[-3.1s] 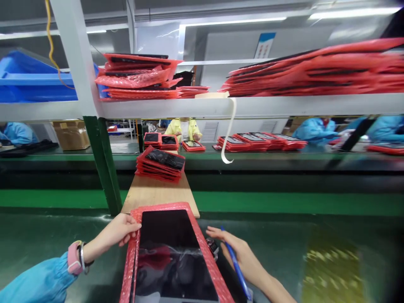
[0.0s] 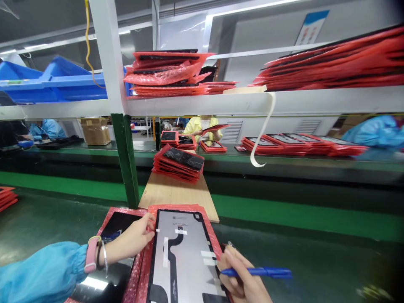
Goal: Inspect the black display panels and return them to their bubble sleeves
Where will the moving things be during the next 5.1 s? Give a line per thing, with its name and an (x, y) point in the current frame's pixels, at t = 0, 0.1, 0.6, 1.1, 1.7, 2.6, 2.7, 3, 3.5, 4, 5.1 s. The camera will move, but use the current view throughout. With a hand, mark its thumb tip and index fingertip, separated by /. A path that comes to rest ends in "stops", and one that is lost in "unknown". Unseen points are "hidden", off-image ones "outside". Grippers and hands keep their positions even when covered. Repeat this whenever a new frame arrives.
black display panel: (184, 259) (184, 261) (182, 256) (189, 233) (181, 225) (182, 226) (182, 226) (183, 226) (185, 226) (187, 225) (193, 222)
blue pen: (256, 272) (254, 269) (245, 262) (331, 275) (287, 275) (320, 285) (320, 284) (321, 276) (315, 271) (310, 282) (295, 261)
left hand: (151, 232)/(156, 227) (153, 234)/(155, 227) (171, 227)/(161, 227) (171, 202)/(163, 181) (164, 194)/(148, 170) (167, 194)/(152, 170) (167, 194)/(153, 170) (170, 196)/(154, 168) (173, 192)/(158, 170) (172, 195)/(155, 168) (174, 194)/(164, 174)
right hand: (225, 248)/(231, 276) (228, 243)/(233, 273) (216, 242)/(219, 267) (266, 226)/(251, 239) (224, 230)/(217, 226) (232, 224)/(221, 227) (233, 223)/(221, 225) (229, 228)/(230, 225) (235, 233)/(234, 221) (231, 241)/(225, 228) (234, 231)/(232, 204)

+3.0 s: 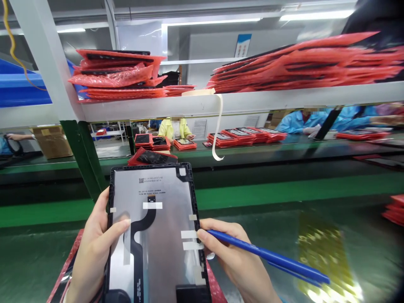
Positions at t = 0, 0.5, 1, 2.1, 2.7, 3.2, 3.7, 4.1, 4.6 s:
black display panel: (157, 237) (159, 236) (160, 236) (162, 231) (167, 218) (156, 215) (181, 218) (181, 223) (201, 219)
blue pen: (268, 256) (264, 253) (261, 266) (248, 249) (226, 235) (249, 241) (257, 245) (257, 254) (272, 269)
left hand: (134, 211)/(117, 181) (138, 205)/(124, 181) (136, 209)/(119, 181) (140, 207)/(131, 185) (146, 219)/(138, 189) (137, 206)/(134, 189) (152, 234)/(172, 222) (185, 292)/(201, 263) (163, 257)/(174, 259)
right hand: (196, 230)/(198, 225) (202, 234)/(201, 220) (198, 244)/(193, 230) (200, 233)/(196, 204) (196, 232)/(205, 195) (224, 208)/(201, 204) (243, 227)/(200, 205) (221, 233)/(210, 215) (247, 257)/(211, 210)

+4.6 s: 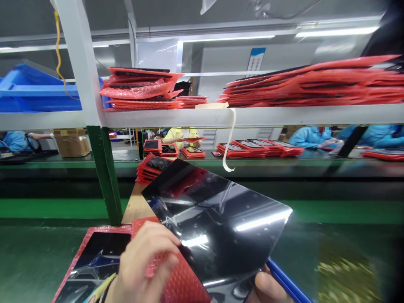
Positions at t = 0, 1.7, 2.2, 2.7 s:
black display panel: (215, 226) (162, 206) (172, 213) (171, 215)
blue pen: (287, 284) (234, 271) hidden hidden
left hand: (179, 255)/(190, 258) (121, 219)/(120, 220) (115, 203)/(117, 202) (117, 200)/(118, 198)
right hand: (261, 268)/(223, 219) (203, 249)/(218, 209) unknown

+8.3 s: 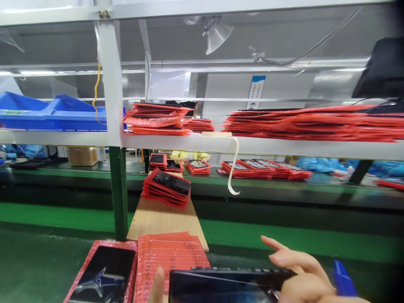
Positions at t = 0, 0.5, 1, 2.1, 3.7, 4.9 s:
black display panel: hidden (217, 276) (212, 273) (216, 284) (211, 302) outside
red bubble sleeve: (170, 261) (170, 261) (170, 261) (170, 261) (170, 261) (177, 244)
blue pen: hidden (271, 259) (272, 265) (297, 271) (257, 255) (212, 249)

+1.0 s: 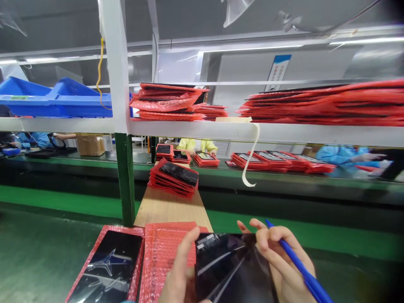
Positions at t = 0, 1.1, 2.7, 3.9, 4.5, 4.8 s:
black display panel: (234, 274) (232, 281) (226, 297) outside (135, 301) (98, 292)
red bubble sleeve: (165, 257) (165, 257) (165, 257) (186, 237) (174, 298) (133, 286)
blue pen: (299, 264) (327, 271) (276, 250) (221, 240) (255, 284) (249, 299)
left hand: (204, 286)/(195, 223) (199, 238)/(193, 207) (185, 220)/(192, 208) (171, 285)/(159, 293) (117, 262)/(119, 244) (87, 270)/(89, 251)
right hand: (254, 238)/(269, 243) (268, 237)/(283, 236) (235, 232)/(249, 225) (206, 224)/(204, 224) (236, 260)/(231, 256) (242, 286)/(227, 270)

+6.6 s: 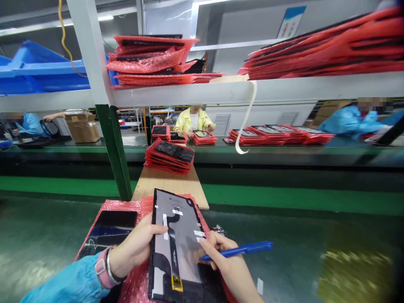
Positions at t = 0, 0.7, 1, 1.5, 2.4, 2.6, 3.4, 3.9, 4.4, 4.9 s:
black display panel: (180, 248) (181, 229) (179, 225) (181, 226) (188, 224) (185, 224) (180, 225) (164, 202) (204, 220) (226, 219)
blue pen: (239, 251) (291, 273) (268, 269) (266, 269) (272, 268) (287, 271) (282, 260) (277, 246) (303, 264) (320, 274)
left hand: (173, 232)/(171, 218) (152, 198)/(146, 178) (149, 201)/(142, 180) (156, 208)/(148, 184) (162, 205)/(155, 183) (159, 202)/(152, 182) (159, 202)/(153, 182) (156, 213)/(152, 188) (189, 276)/(225, 269) (162, 205)/(160, 218)
right hand: (201, 237)/(215, 257) (224, 238)/(208, 227) (204, 254)/(199, 234) (212, 227)/(225, 252) (209, 228)/(213, 241) (224, 233)/(214, 225) (218, 222)/(210, 212) (238, 217)/(215, 194) (249, 230)/(231, 225) (266, 254)/(269, 230)

